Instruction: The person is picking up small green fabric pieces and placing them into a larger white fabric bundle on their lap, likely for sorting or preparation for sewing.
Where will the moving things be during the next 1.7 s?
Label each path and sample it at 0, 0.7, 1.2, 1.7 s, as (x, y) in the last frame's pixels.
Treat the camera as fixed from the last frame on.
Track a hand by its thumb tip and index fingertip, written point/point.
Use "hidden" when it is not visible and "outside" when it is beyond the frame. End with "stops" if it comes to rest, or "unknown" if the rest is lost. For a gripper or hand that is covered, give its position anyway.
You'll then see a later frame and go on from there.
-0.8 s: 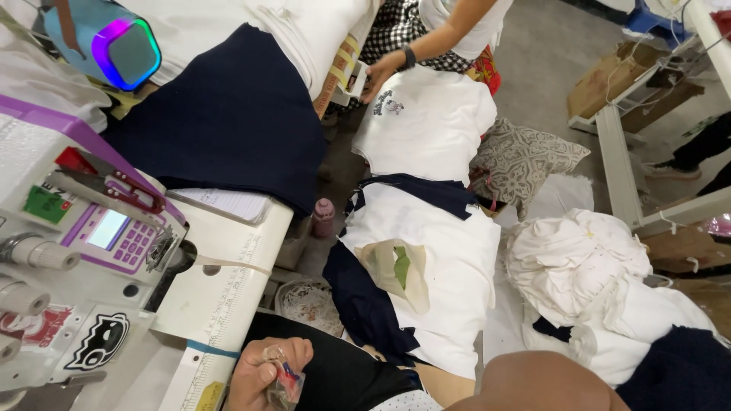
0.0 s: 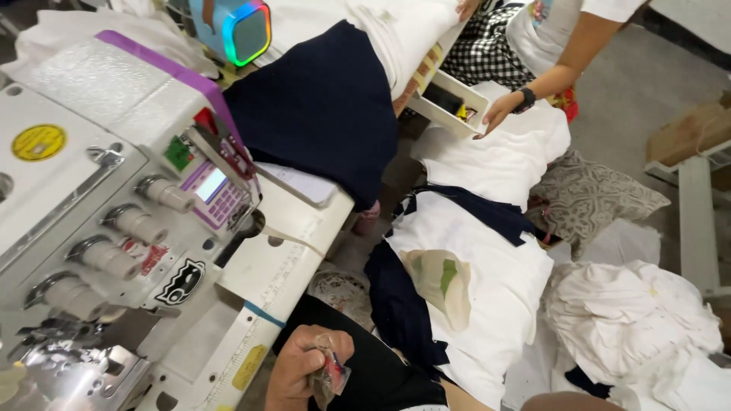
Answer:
left hand: (329, 345)/(340, 375) (324, 347)/(328, 375) stops

